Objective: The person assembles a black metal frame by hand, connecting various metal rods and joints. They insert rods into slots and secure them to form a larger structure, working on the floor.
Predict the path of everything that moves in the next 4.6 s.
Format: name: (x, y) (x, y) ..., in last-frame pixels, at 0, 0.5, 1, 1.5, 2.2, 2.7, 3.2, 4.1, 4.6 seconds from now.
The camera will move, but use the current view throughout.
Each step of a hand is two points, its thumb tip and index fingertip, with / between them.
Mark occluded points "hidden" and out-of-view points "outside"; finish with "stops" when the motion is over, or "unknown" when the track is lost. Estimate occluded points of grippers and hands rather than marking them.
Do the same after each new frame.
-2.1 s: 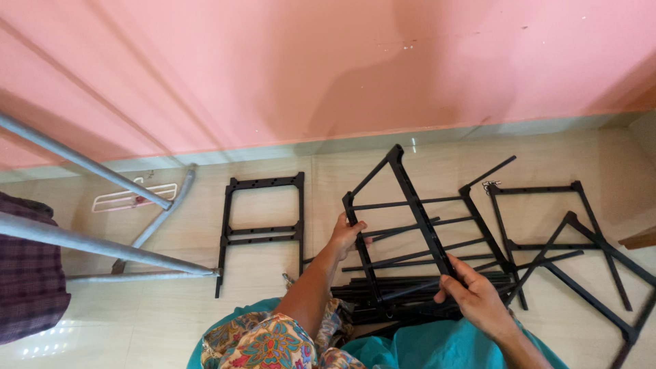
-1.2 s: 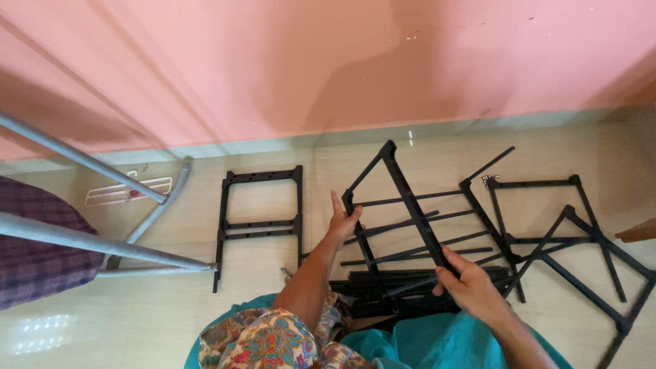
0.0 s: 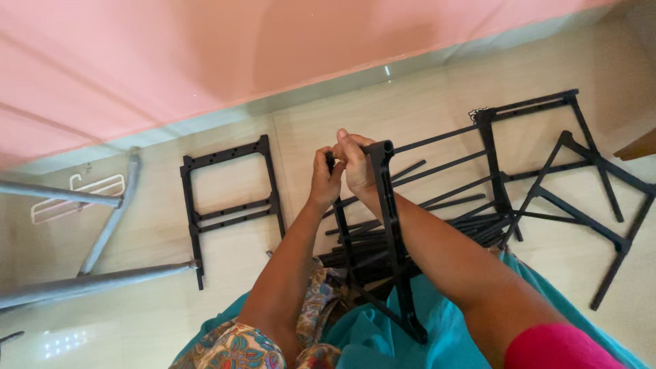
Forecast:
black rack assembly with four-rod shelf: (420, 195) (427, 194) (409, 182) (407, 179) (405, 154) (396, 155) (399, 156) (379, 158) (399, 146)
black H-shaped frame of two rods and a crossbar: (580, 218) (580, 218) (580, 218) (580, 218) (580, 218) (580, 218) (580, 218) (583, 235) (585, 223)
black connector bar with holes: (610, 166) (610, 166) (610, 166) (610, 166) (610, 166) (610, 166) (610, 166) (619, 184) (607, 160)
thin black rod: (430, 207) (430, 207) (430, 207) (430, 207) (430, 207) (430, 207) (430, 207) (430, 207) (385, 208)
left hand: (341, 162)/(334, 151) (338, 166)/(333, 152) (324, 150)/(317, 136) (334, 149)/(311, 126) (353, 202)/(365, 202) (344, 201)/(357, 195) (340, 200)/(355, 199) (306, 211)/(308, 204) (310, 198)/(311, 196)
right hand: (343, 130)/(344, 157) (343, 145)/(354, 169) (395, 261)/(380, 232) (368, 289)/(361, 254) (385, 246)/(382, 220) (381, 238)/(387, 229) (374, 243)/(381, 236) (487, 229)/(497, 225) (404, 219)/(401, 198)

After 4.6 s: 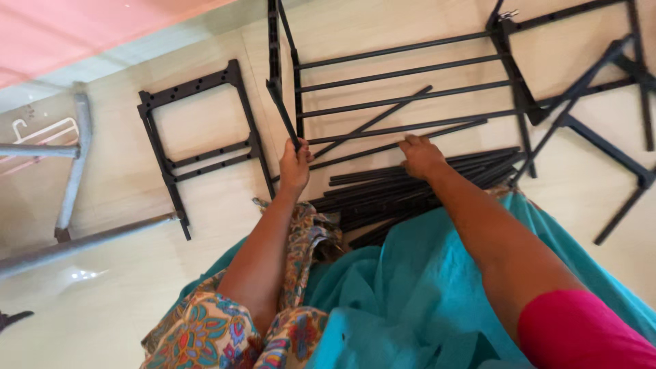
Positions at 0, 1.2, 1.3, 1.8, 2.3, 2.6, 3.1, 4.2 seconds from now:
black rack assembly with four-rod shelf: (400, 87) (393, 92) (395, 93) (374, 107) (376, 108) (369, 116) stops
black H-shaped frame of two rods and a crossbar: (605, 148) (605, 148) (605, 148) (605, 148) (605, 128) (613, 136) (649, 154) (549, 124)
black connector bar with holes: (638, 70) (638, 70) (638, 70) (638, 70) (646, 72) (655, 80) (618, 116) (459, 194)
thin black rod: (381, 149) (373, 180) (373, 180) (373, 163) (373, 163) (373, 163) (373, 163) hidden
left hand: (304, 145)/(305, 142) (304, 163)/(302, 160) (307, 165)/(304, 161) (291, 166)/(288, 168) (289, 176)/(281, 172) (303, 206)/(287, 214) (359, 202)/(342, 207) (385, 140)/(384, 140)
right hand: (403, 165)/(400, 143) (397, 184)/(387, 169) (396, 184)/(387, 169) (432, 184)/(432, 170) (491, 178)/(498, 167) (491, 177)/(497, 169) (572, 145)/(584, 150) outside

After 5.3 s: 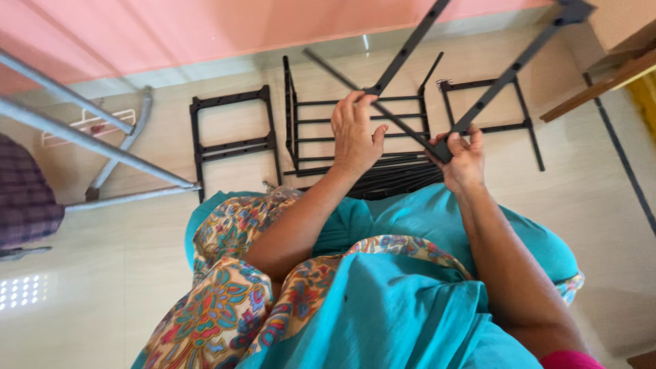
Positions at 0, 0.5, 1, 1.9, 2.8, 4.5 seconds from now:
black H-shaped frame of two rods and a crossbar: (408, 47) (383, 44) (373, 64) (359, 84) (340, 117) (405, 93)
black connector bar with holes: (507, 78) (479, 74) (460, 86) (448, 93) (427, 80) hidden
left hand: (385, 132)/(370, 102) (415, 163)/(413, 145) (418, 179)/(409, 169) (408, 177)/(407, 169) (406, 13)/(404, 0) (329, 15)/(332, 21)
right hand: (451, 134)/(460, 124) (438, 140)/(440, 127) (433, 136)/(426, 141) (426, 137)/(422, 148) (428, 148)/(431, 141) (449, 137)/(464, 119)

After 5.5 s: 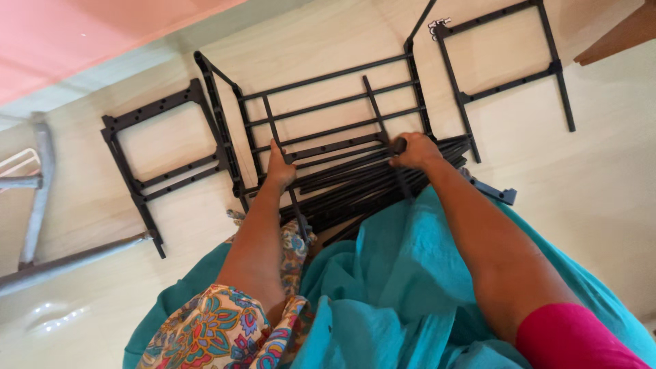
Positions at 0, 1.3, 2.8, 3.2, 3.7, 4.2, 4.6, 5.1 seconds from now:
black rack assembly with four-rod shelf: (333, 115) (333, 115) (318, 119) (318, 120) (320, 117) (321, 115) (323, 116) (325, 124)
black H-shaped frame of two rods and a crossbar: (336, 147) (323, 155) stops
black connector bar with holes: (486, 190) (445, 62) (424, 67) (421, 69) (429, 72) stops
left hand: (293, 168)/(271, 138) (415, 134)/(417, 130) (441, 151)/(440, 149) (441, 152)/(442, 145) (447, 151)/(444, 140) (447, 150)/(442, 134) (450, 149)/(444, 136) (436, 165)/(430, 147)
right hand: (392, 164)/(394, 145) (430, 88)/(445, 69) (426, 100)/(437, 67) (420, 102)/(433, 66) (429, 104)/(439, 68) (430, 103)/(439, 65) (435, 98)/(446, 68) (434, 101)/(445, 71)

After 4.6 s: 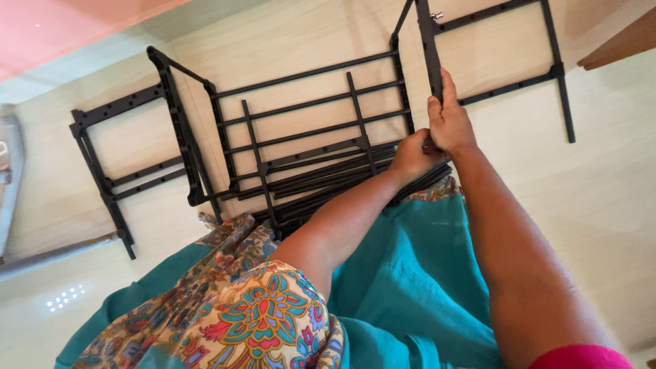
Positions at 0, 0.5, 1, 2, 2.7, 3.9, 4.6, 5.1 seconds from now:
black rack assembly with four-rod shelf: (311, 117) (315, 125) (313, 123) (294, 121) (297, 122) (301, 122) (275, 128) (278, 132)
black connector bar with holes: (433, 67) (431, 72) (438, 67) (422, 77) (410, 77) (411, 82) (410, 138) (397, 167)
left hand: (447, 155)/(441, 141) (432, 171)/(426, 151) (257, 141)/(256, 117) (197, 144)/(172, 109) (433, 137)/(409, 134) (428, 150)/(409, 147) (380, 36)/(407, 69) (395, 18)/(402, 21)
right hand: (433, 100)/(447, 68) (432, 103)/(445, 71) (438, 104)/(454, 71) (416, 115)/(435, 94) (431, 154)/(424, 144) (426, 132)/(413, 144) (425, 51)/(402, 77) (416, 64)/(385, 84)

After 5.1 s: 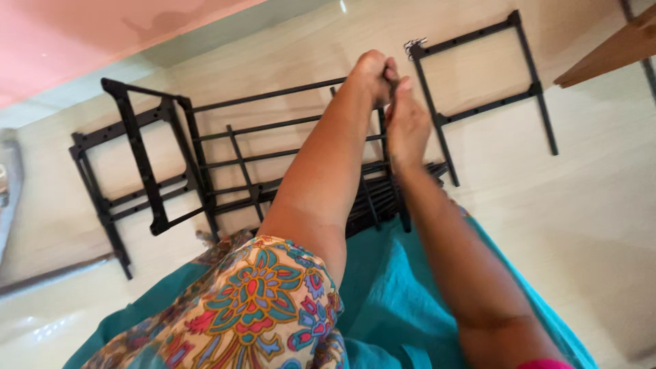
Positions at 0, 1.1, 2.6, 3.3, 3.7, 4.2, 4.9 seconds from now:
black rack assembly with four-rod shelf: (292, 141) (295, 131) (296, 124) (296, 124) (292, 125) (298, 127) (291, 127)
black connector bar with holes: (397, 164) (448, 128) (426, 146) (409, 129) (416, 129) (412, 100) (410, 94)
left hand: (386, 58)/(392, 59) (402, 187)/(409, 188) (370, 134)/(388, 114) (417, 180)/(404, 167) (402, 166)/(403, 164) (416, 187)/(417, 176) (417, 180)/(416, 168)
right hand: (411, 81)/(385, 99) (448, 128)/(427, 145) (465, 126)/(436, 150) (412, 131)/(414, 118) (416, 125)/(414, 115) (406, 93)/(417, 72) (402, 92)/(420, 59)

